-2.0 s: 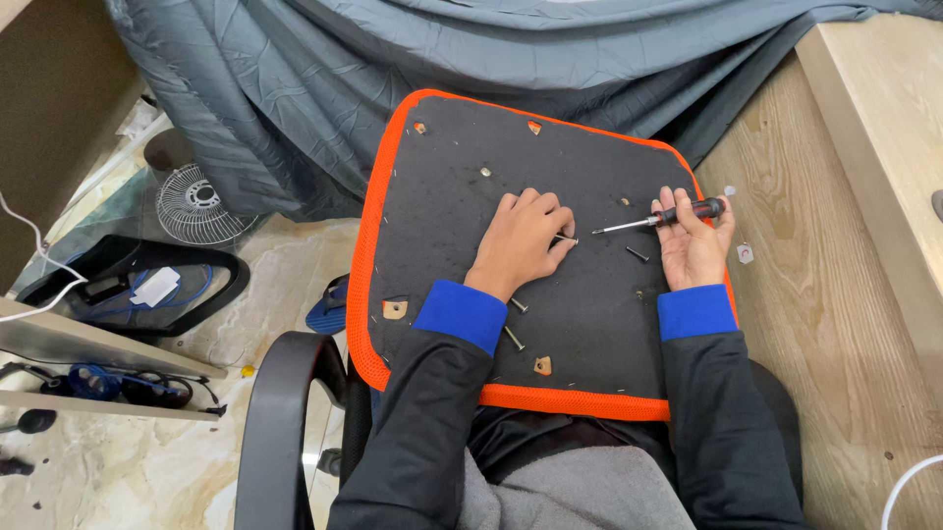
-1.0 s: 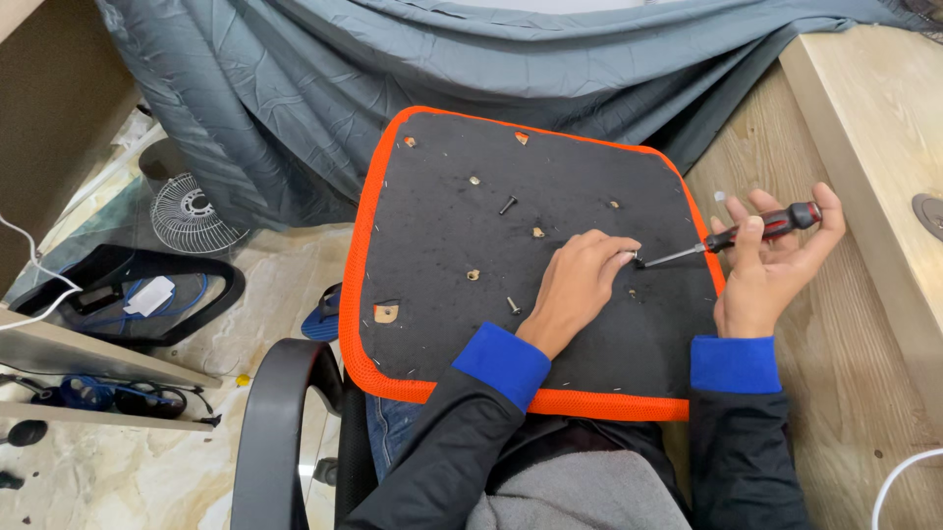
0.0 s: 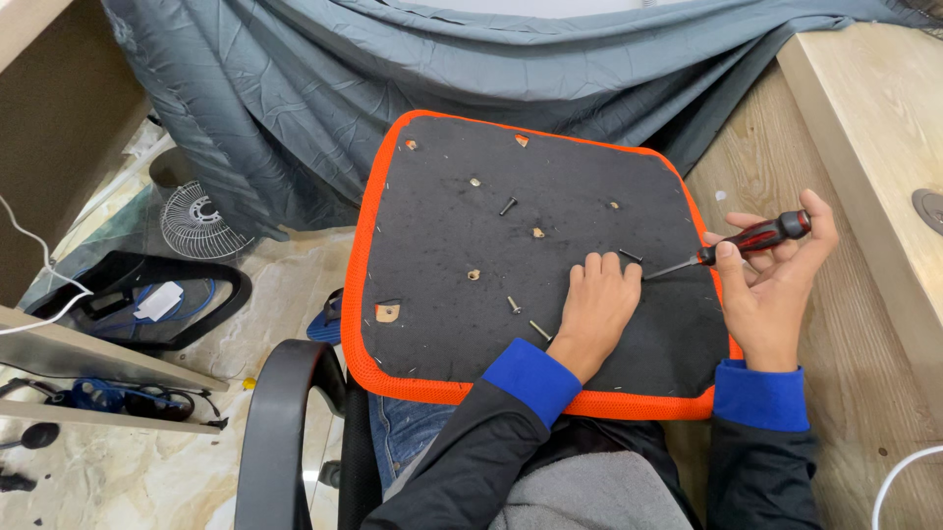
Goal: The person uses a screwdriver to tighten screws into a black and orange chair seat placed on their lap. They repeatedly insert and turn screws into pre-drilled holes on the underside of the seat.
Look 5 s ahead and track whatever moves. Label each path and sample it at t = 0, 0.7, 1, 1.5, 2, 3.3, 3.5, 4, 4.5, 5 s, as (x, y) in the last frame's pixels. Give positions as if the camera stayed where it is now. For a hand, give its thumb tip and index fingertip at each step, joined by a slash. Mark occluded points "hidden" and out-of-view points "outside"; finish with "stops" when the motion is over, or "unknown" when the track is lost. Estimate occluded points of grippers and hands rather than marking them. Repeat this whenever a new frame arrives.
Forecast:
left hand: (614, 291)/(623, 282) (620, 272)/(634, 266) (621, 273)/(637, 252) (643, 280)/(642, 275) (644, 278)/(642, 271) (641, 293)/(640, 290) stops
right hand: (725, 249)/(799, 206) (715, 255)/(785, 205) (716, 253)/(789, 204) (716, 254)/(788, 206) (740, 254)/(834, 215) (732, 263)/(815, 217) (730, 263)/(813, 215) (729, 253)/(802, 209) (732, 260)/(797, 219) (723, 259)/(784, 218)

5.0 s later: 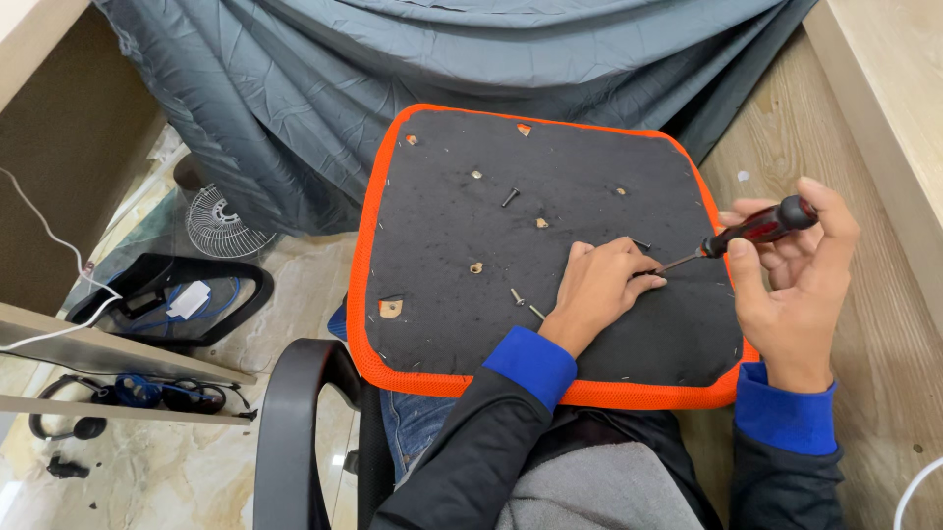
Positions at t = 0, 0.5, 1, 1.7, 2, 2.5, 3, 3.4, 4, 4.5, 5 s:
left hand: (661, 282)/(656, 273) (653, 282)/(657, 270) (660, 286)/(660, 274) (660, 284)/(649, 277) (658, 282)/(650, 274) (653, 288)/(655, 275) (648, 281)/(647, 274) (652, 279)/(652, 273) (653, 285)/(656, 270) (654, 282)/(651, 274) (667, 300)/(652, 252)

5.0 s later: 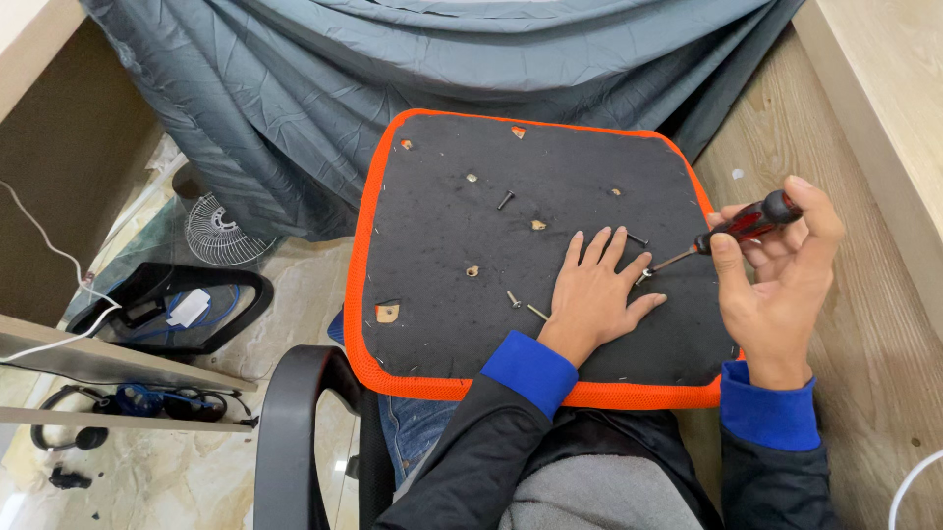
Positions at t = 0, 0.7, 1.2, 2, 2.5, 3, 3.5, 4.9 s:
red and black screwdriver: (723, 234) (730, 232) (768, 237) (736, 254) (752, 264) (742, 257) (744, 253) (774, 241)
black and orange chair seat: (538, 259) (538, 259) (538, 259) (540, 259) (552, 275) (543, 272) stops
left hand: (664, 299)/(648, 252) (653, 291)/(648, 257) (650, 282)/(650, 268) (449, 211)/(377, 176) (432, 225)/(359, 230) (443, 210)/(383, 174) (685, 322)/(682, 289) (655, 288)/(656, 277)
right hand: (719, 234)/(790, 191) (736, 241)/(799, 185) (777, 215)/(802, 193) (714, 256)/(734, 236) (727, 275)/(744, 254) (723, 267)/(752, 247) (725, 262)/(751, 250) (789, 243)/(881, 204)

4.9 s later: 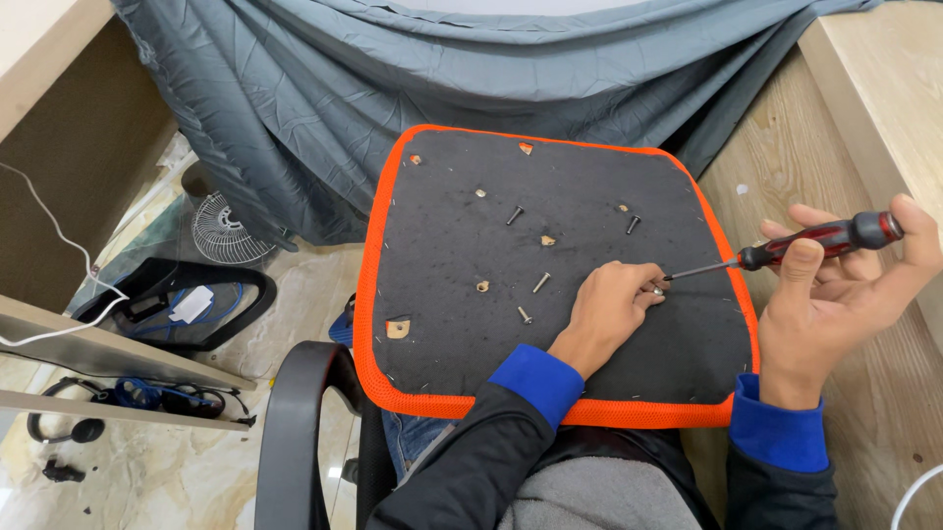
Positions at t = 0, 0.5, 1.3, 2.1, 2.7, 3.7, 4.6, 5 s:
red and black screwdriver: (781, 250) (746, 251) (739, 246) (735, 246) (741, 249) (735, 246) (740, 249) (731, 247)
right hand: (796, 252)/(886, 216) (751, 238)/(821, 209) (738, 245)/(805, 196) (728, 234)/(795, 181) (740, 241)/(809, 191) (732, 240)/(800, 185) (731, 243)/(802, 193) (717, 243)/(794, 192)

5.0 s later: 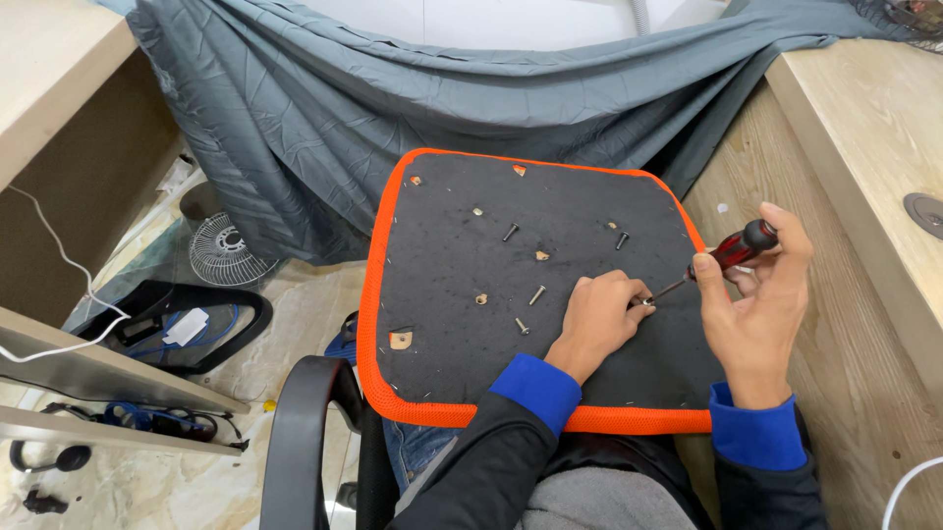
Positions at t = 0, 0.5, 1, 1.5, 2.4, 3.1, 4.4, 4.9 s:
left hand: (651, 310)/(647, 300) (659, 310)/(645, 301) (645, 313)/(649, 299) (648, 317)/(646, 287) (652, 329)/(638, 287) (650, 329)/(641, 292) (639, 314)/(643, 294) (638, 314)/(642, 295)
right hand: (702, 257)/(767, 209) (723, 251)/(769, 202) (726, 267)/(759, 214) (731, 254)/(781, 208) (732, 255)/(782, 204) (728, 254)/(781, 205) (719, 263)/(772, 209) (709, 250)/(764, 198)

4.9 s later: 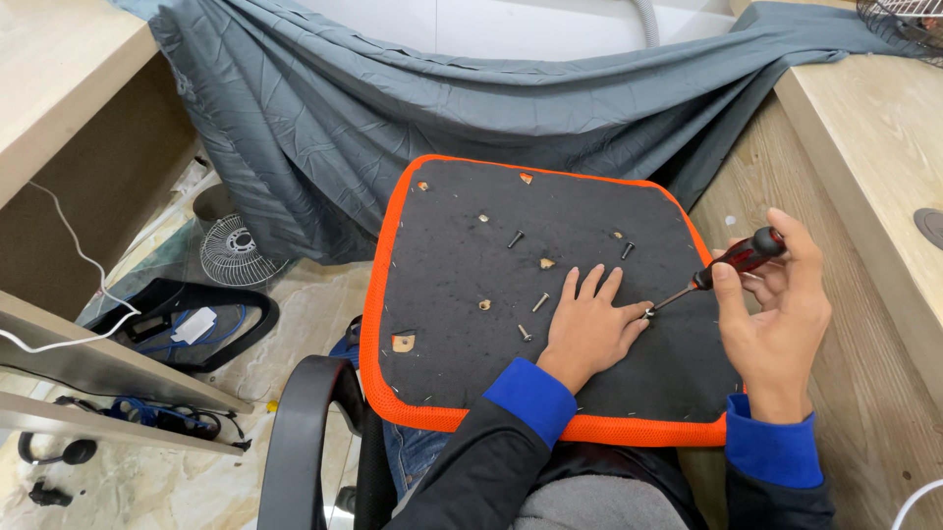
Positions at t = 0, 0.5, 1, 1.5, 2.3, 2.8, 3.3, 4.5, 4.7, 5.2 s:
right hand: (717, 259)/(774, 207) (716, 263)/(765, 212) (732, 273)/(779, 217) (717, 265)/(772, 222) (711, 262)/(768, 213) (730, 256)/(789, 211) (716, 266)/(768, 215) (751, 266)/(798, 219) (742, 257)/(793, 219) (713, 262)/(768, 224)

